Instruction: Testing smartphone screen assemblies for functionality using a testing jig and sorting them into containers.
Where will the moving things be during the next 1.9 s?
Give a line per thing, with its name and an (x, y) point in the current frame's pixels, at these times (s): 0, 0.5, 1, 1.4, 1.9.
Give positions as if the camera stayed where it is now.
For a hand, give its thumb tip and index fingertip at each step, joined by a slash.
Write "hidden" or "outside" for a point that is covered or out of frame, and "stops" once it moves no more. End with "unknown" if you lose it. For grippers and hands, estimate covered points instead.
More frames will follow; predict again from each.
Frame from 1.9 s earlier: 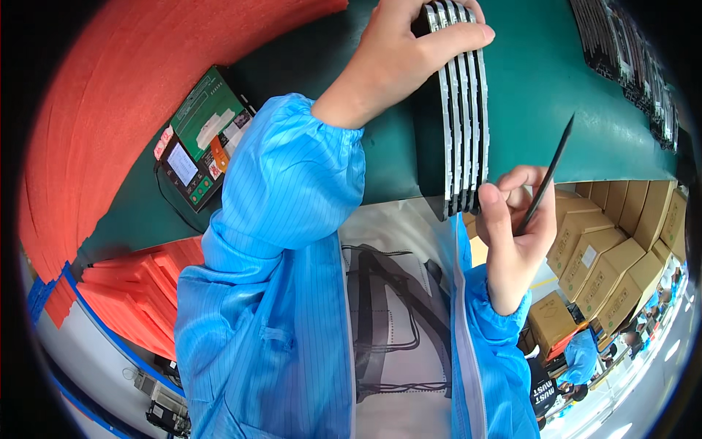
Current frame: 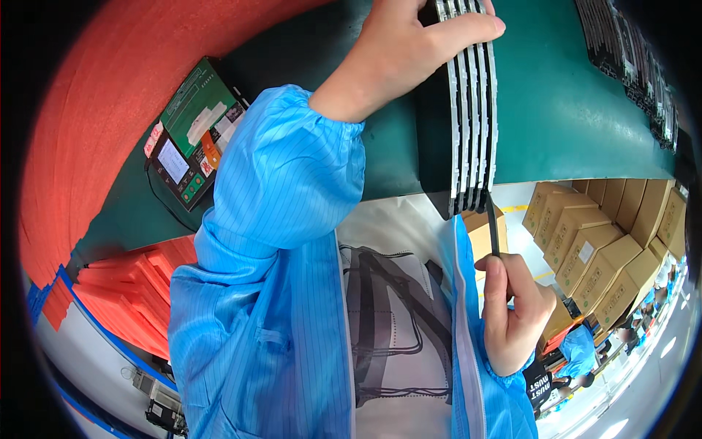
black plastic spudger: (495, 247) (492, 242) (492, 248) (493, 250) (532, 228)
right hand: (495, 255)/(485, 265) (487, 258)/(482, 268) (489, 262)/(483, 272) (487, 267)/(489, 274) (563, 243)/(548, 239)

